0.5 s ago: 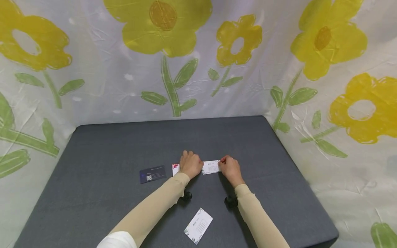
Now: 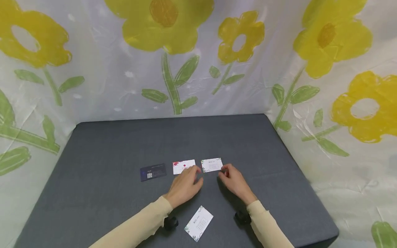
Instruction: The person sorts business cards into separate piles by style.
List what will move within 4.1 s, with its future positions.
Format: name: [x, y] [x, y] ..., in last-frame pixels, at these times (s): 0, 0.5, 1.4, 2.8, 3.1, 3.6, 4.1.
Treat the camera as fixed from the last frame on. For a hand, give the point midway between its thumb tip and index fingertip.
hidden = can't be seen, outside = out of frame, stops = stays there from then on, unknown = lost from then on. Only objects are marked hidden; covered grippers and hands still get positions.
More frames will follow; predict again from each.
white business card with green leaf corners: [198, 223] [198, 223] [197, 224] [203, 199] [208, 172] [211, 161] [213, 161]
left hand: [197, 176] [184, 205] [186, 209] [189, 199] [193, 175] [196, 164] [198, 164]
right hand: [216, 172] [201, 216] [201, 217] [210, 192] [215, 171] [217, 159] [218, 158]

